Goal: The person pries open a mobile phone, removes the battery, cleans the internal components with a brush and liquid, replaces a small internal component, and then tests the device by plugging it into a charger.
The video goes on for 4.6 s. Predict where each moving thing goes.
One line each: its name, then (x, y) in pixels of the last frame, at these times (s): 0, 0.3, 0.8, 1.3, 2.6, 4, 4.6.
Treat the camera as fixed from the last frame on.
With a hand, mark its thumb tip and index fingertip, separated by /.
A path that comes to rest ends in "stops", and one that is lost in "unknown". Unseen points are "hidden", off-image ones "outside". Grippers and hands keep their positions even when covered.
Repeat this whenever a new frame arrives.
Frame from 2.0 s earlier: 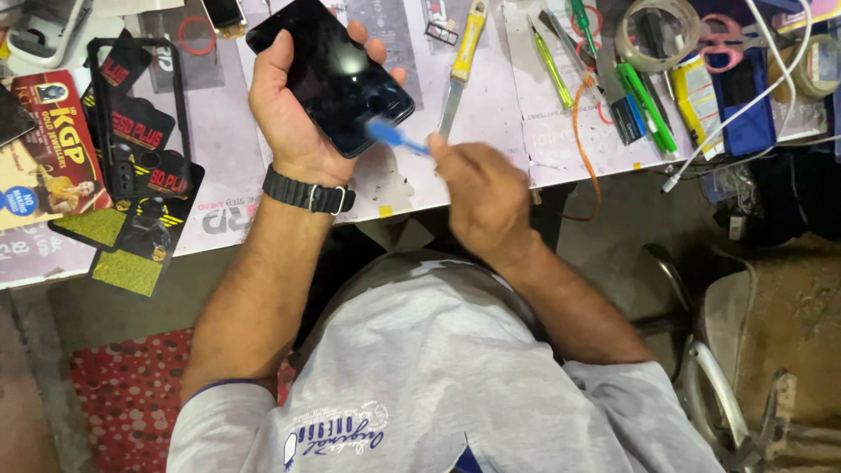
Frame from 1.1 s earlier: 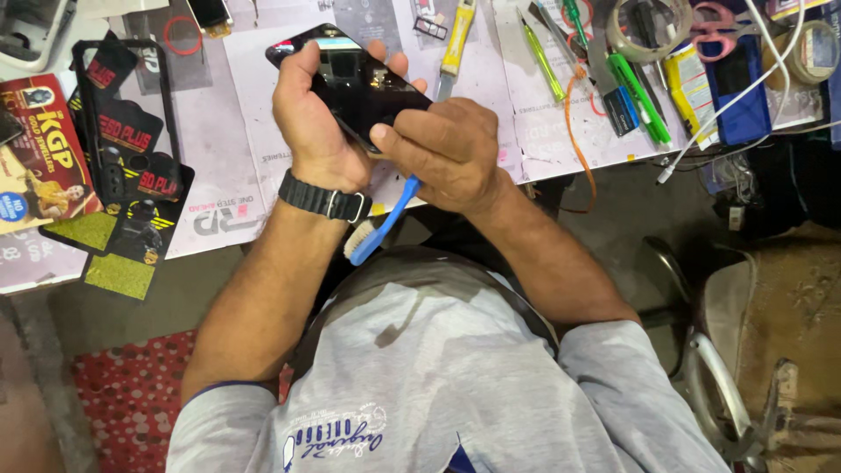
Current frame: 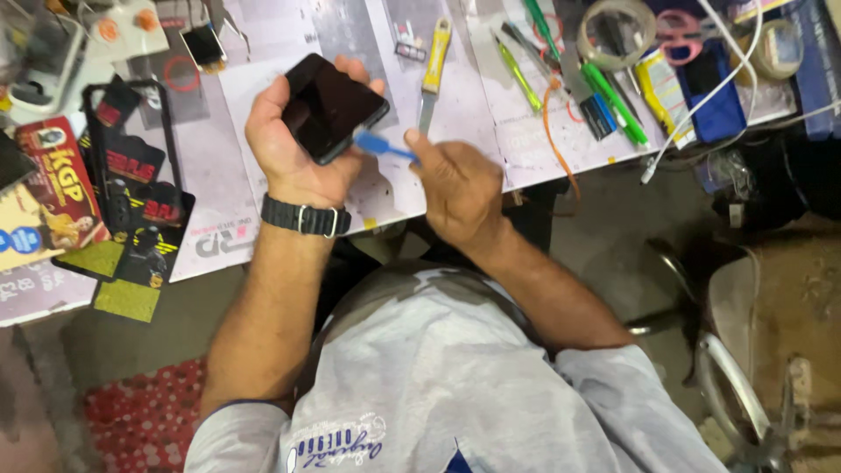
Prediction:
black smartphone: (331, 108) (335, 104) (342, 102) (338, 98) (319, 99) (390, 136) (364, 136)
blue toothbrush: (407, 156) (416, 151) (421, 151) (419, 150) (427, 147) (432, 147) (458, 108)
left hand: (282, 78)/(328, 60) (282, 75)/(323, 55) (283, 72)/(325, 50) (282, 70)/(322, 48) (268, 69)/(312, 43) (410, 158)/(404, 86) (399, 159)/(381, 101)
right hand: (415, 161)/(412, 132) (418, 157)/(416, 125) (416, 160)/(415, 129) (412, 162)/(412, 129) (427, 166)/(422, 130) (441, 173)/(436, 133) (452, 143)/(451, 100)

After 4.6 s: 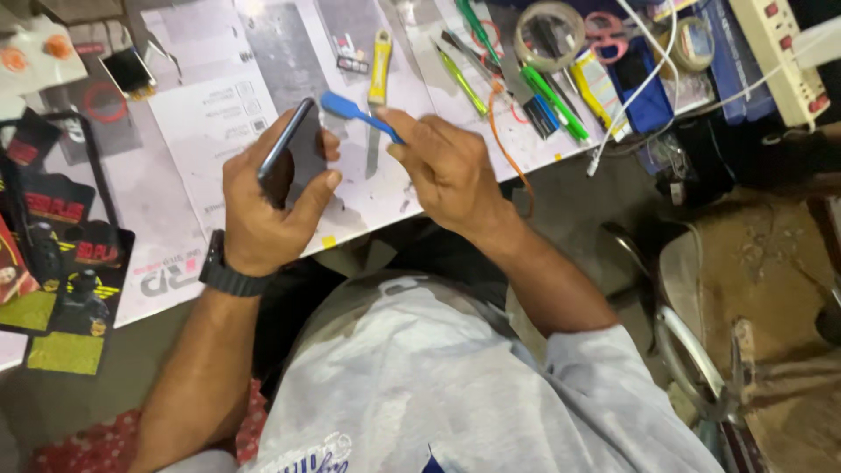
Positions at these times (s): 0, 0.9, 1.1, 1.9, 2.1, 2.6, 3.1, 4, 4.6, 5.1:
black smartphone: (294, 155) (258, 151) (267, 156) (250, 170) stops
blue toothbrush: (384, 127) (484, 117) stops
black SIM tray: (351, 64) (351, 64) (351, 64) (347, 61) (346, 60) (344, 58) (345, 61) (283, 69) (286, 79) (288, 96)
small red SIM card: (344, 42) (344, 42) (338, 49) (312, 76) (312, 80) hidden hidden (283, 62) (298, 69) (286, 79)
left hand: (338, 174)/(312, 114) (269, 127)/(243, 108) (276, 135)/(233, 121) (306, 74)/(310, 72) (307, 76)/(305, 81) (273, 69)/(276, 79) (270, 68)/(271, 73) (271, 79)/(270, 71) (277, 111)/(258, 87) (282, 104)/(281, 94)
right hand: (393, 152)/(386, 110) (362, 56)/(355, 44) (361, 46)/(354, 43) (319, 79)/(318, 68) (310, 85)/(327, 66) (355, 66)/(351, 47) (363, 68)/(351, 46) (285, 66)/(286, 60) (308, 68)/(309, 64) (297, 80)/(299, 78)

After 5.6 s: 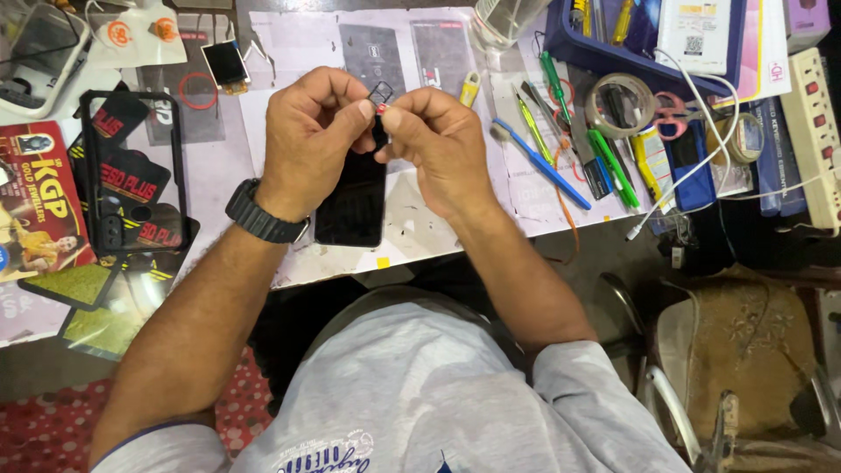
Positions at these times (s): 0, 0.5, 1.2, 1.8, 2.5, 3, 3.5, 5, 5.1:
black smartphone: (352, 191) (352, 191) (352, 191) (352, 191) (340, 173) (379, 152) (419, 136) (403, 134) (396, 134)
black SIM tray: (377, 96) (385, 92) (386, 93) (380, 98) (298, 51) (305, 41) (351, 72) (355, 101) (351, 100)
left hand: (367, 99)/(366, 101) (373, 107)/(377, 98) (379, 112)/(381, 101) (368, 100)/(374, 101) (279, 39)/(289, 59) (286, 34)/(294, 50) (338, 70)/(343, 76) (347, 92)/(350, 106) (343, 91)/(348, 104)
right hand: (394, 113)/(393, 114) (397, 102)/(393, 106) (397, 103)/(392, 107) (390, 114)/(385, 116) (312, 187)/(361, 82) (382, 141)/(377, 55) (436, 104)/(400, 60) (417, 118)/(434, 46) (414, 120)/(432, 45)

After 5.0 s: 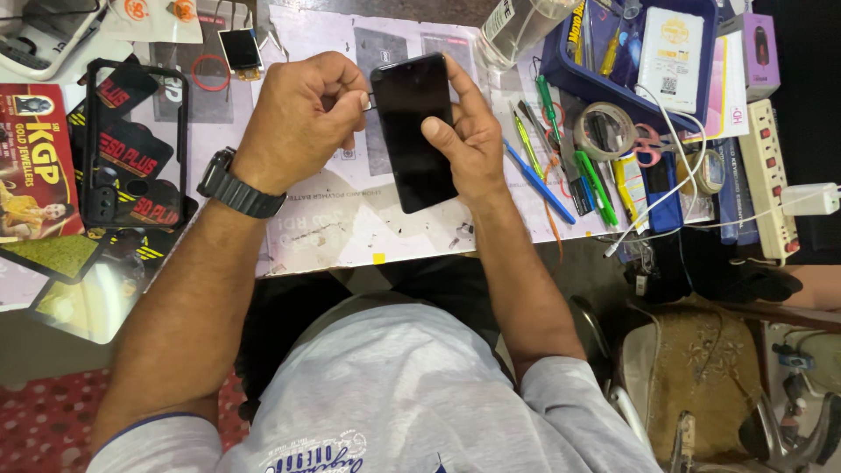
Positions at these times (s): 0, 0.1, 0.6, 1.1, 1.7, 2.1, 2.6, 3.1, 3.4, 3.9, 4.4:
black smartphone: (418, 133) (412, 133) (409, 134) (418, 140) (411, 146) (410, 132) (365, 95) (341, 120) (354, 121) (352, 131) (350, 139)
left hand: (362, 92)/(364, 106) (358, 91)/(361, 104) (363, 87)/(366, 64) (363, 105)/(377, 58) (362, 105)/(373, 64) (378, 117)/(386, 101) (322, 71)/(340, 44) (241, 61)/(357, 93) (231, 58)/(355, 92) unknown
right hand: (424, 122)/(442, 58) (420, 124)/(441, 58) (415, 125)/(435, 57) (422, 125)/(424, 63) (414, 129)/(413, 65) (410, 122)/(422, 58) (389, 169)/(371, 130) (370, 225)/(352, 165) (377, 211)/(367, 179) (594, 259)/(610, 260) (618, 225)/(623, 226)

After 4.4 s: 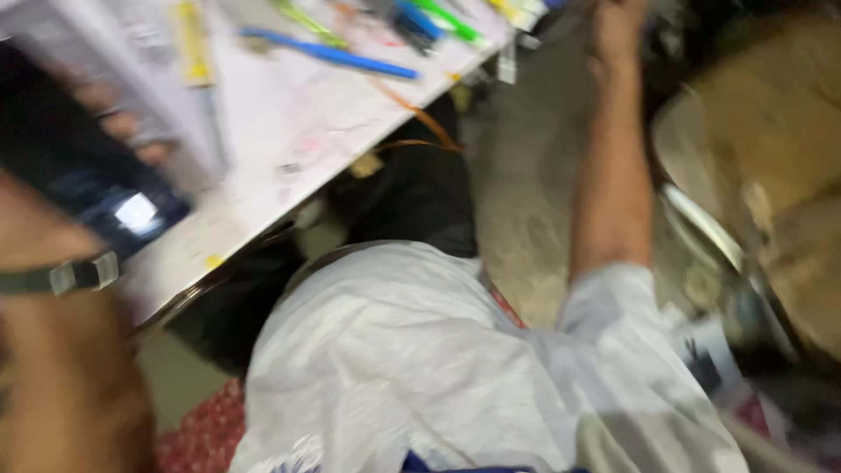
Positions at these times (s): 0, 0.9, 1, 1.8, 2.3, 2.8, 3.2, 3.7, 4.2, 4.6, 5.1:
black smartphone: (76, 155) (124, 177) (126, 189) (230, 246) (260, 248) (281, 249) (192, 178) (189, 130) (201, 127) (178, 168) (113, 150)
white charging cable: hidden (579, 104) (559, 89) (521, 107) (441, 147) (488, 116) (497, 109) (448, 133) (457, 136) (478, 143) (473, 142)
left hand: outside/(78, 86) (12, 146)/(205, 89) (21, 145)/(218, 93) (172, 209)/(315, 145) (217, 226)/(327, 174) (232, 229)/(329, 172) (51, 121)/(211, 97) (28, 74)/(176, 53) (99, 71)/(176, 34) (197, 91)/(235, 43) (179, 52)/(175, 38)
right hand: (596, 5)/(601, 2) (484, 215)/(474, 216) (497, 206)/(490, 209) (445, 152)/(432, 143) (382, 229)/(388, 232) (355, 152)/(350, 145) (347, 171)/(344, 138) (325, 199)/(314, 178) (310, 199)/(308, 189) (359, 165)/(364, 131) (221, 127)/(219, 99)

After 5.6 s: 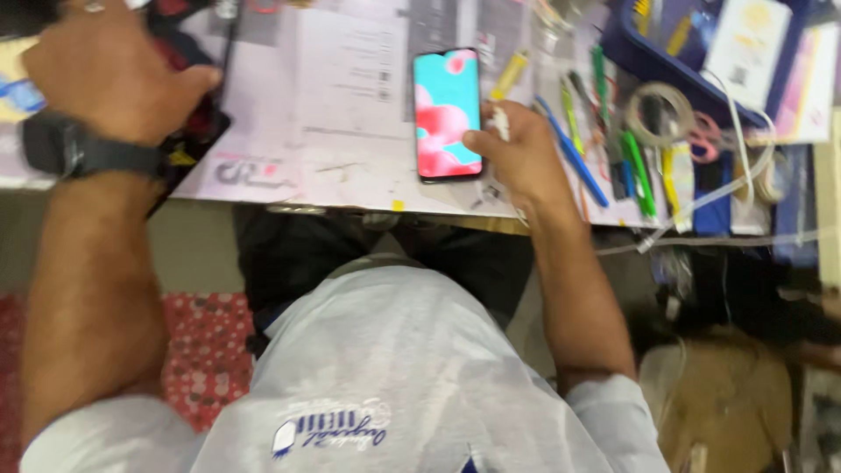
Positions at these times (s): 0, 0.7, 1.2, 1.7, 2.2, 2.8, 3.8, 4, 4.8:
black smartphone: (448, 116) (528, 147) stops
blue toothbrush: (572, 151) (572, 151) (572, 151) (579, 139) (534, 111) (565, 121) (534, 184) (481, 217) (503, 170)
white charging cable: (618, 250) (701, 280) stops
clear phone case with black rim: (197, 59) (292, 58) (482, 81) (523, 120) (521, 156) (526, 172) (532, 173) (529, 161) (536, 151)
left hand: (199, 78)/(128, 43) (253, 61)/(223, 9) (429, 103)/(430, 28) (462, 120)/(503, 57) (468, 172)/(520, 44) (475, 179)/(536, 106) (477, 105)/(518, 102) (461, 84)/(512, 71) (430, 45)/(521, 44)
right hand: (468, 140)/(467, 119) (486, 126)/(538, 72) (483, 119)/(467, 118) (587, 152)/(594, 150) (541, 147)/(549, 120) (577, 152)/(573, 130) (564, 197)/(552, 182) (530, 219)/(505, 204) (520, 195)/(522, 167)

